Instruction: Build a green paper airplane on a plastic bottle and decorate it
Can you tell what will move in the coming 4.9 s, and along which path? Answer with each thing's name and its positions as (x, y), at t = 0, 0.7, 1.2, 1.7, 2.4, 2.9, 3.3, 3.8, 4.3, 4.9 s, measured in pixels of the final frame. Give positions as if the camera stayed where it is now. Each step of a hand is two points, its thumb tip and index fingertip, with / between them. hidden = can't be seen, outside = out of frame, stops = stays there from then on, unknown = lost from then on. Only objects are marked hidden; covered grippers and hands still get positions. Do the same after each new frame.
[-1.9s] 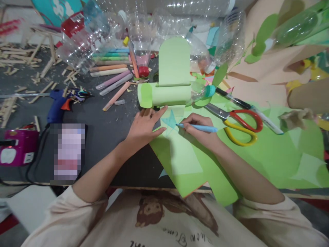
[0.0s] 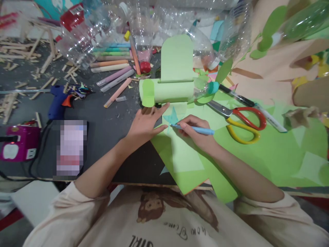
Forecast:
light blue marker: (194, 129) (190, 135) (194, 130) (191, 133) (194, 130) (192, 134) (199, 128) (194, 132) (195, 131) (201, 126)
right hand: (178, 123)/(180, 129) (176, 133)/(176, 136) (178, 128)/(180, 131) (178, 132)/(179, 135) (177, 127)/(181, 129) (176, 132)/(181, 137) (187, 119)/(185, 130) (177, 129)/(183, 133) (179, 128)/(185, 133) (183, 124)/(188, 129)

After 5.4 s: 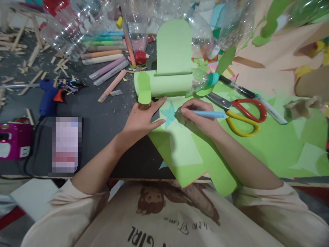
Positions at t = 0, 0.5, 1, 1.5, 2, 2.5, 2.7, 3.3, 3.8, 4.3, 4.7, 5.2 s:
light blue marker: (202, 113) (195, 112) (193, 111) (195, 110) (196, 108) (201, 107) (206, 106) (202, 110) (199, 111) stops
left hand: (163, 119)/(164, 99) (162, 120)/(163, 99) (162, 119)/(164, 99) (162, 119)/(163, 99) (163, 119)/(164, 99) (163, 119)/(164, 99) (163, 119)/(164, 99) (161, 119)/(167, 111) stops
right hand: (178, 112)/(182, 113) (177, 113)/(186, 119) (177, 114)/(187, 118) (178, 114)/(188, 117) (180, 113)/(189, 117) (180, 110)/(192, 116) (184, 101)/(186, 112) (180, 111)/(185, 115) (178, 111)/(187, 118) (180, 112)/(188, 118) (180, 112)/(189, 118) (182, 118)/(192, 120)

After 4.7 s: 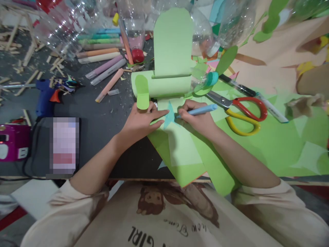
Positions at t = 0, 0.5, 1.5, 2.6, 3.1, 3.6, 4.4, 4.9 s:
right hand: (179, 112)/(188, 118) (181, 117)/(191, 119) (180, 119)/(189, 120) (178, 105)/(180, 108) (179, 106)/(183, 109) (180, 108)/(181, 112) (184, 112)/(184, 116) (179, 107)/(182, 110)

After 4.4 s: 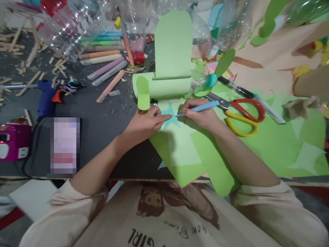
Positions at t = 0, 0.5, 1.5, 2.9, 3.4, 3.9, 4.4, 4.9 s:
right hand: (184, 113)/(184, 116) (179, 108)/(182, 110) (185, 112)/(184, 115) (184, 110)/(186, 114) (183, 105)/(186, 111) (185, 106)/(187, 110) (185, 109)/(188, 113) (183, 106)/(187, 107)

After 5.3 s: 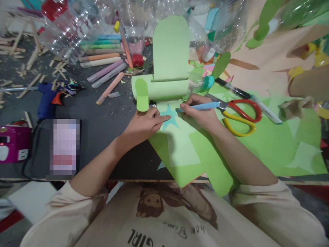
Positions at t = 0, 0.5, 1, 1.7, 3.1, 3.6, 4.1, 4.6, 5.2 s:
light blue marker: (199, 107) (200, 106) (200, 106) (201, 106) (201, 107) (210, 108) (200, 84) (199, 91) (179, 121)
green paper and plastic bottle airplane: (170, 88) (170, 88) (170, 88) (170, 88) (170, 88) (170, 88) (169, 88) (173, 49) (157, 69)
left hand: (158, 120)/(167, 118) (158, 120)/(167, 118) (158, 120)/(166, 118) (158, 120)/(167, 118) (158, 120)/(167, 118) (158, 120)/(167, 118) (160, 121)/(168, 116) (165, 122)/(161, 92) (141, 97)/(136, 75)
right hand: (179, 106)/(187, 112) (180, 106)/(189, 112) (182, 106)/(189, 112) (182, 106)/(190, 112) (183, 104)/(191, 112) (200, 99)/(185, 97) (182, 99)/(188, 85) (173, 89)/(187, 83) (163, 120)/(163, 118)

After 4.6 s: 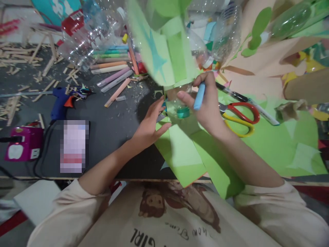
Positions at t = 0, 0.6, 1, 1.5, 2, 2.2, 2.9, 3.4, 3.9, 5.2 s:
light blue marker: (200, 95) (181, 122) (217, 115) (205, 126) (197, 127) (197, 126) (202, 121) (201, 118) (202, 117) (179, 117)
green paper and plastic bottle airplane: (176, 58) (161, 75) (164, 79) (167, 89) (167, 97) stops
left hand: (169, 123)/(165, 95) (147, 100)/(142, 81) (135, 94)/(135, 80) (137, 92)/(132, 82) (140, 96)/(131, 72) (145, 101)/(135, 76) (168, 127)/(166, 111) (166, 126)/(167, 112) (165, 133)/(164, 111) (165, 131)/(159, 116)
right hand: (177, 92)/(189, 87) (167, 121)/(166, 119) (203, 108)/(198, 106) (201, 125)/(180, 113) (188, 126)/(170, 118) (186, 125)/(171, 118) (191, 116)/(177, 115) (190, 112)/(181, 107) (194, 112)/(181, 109) (162, 117)/(164, 120)

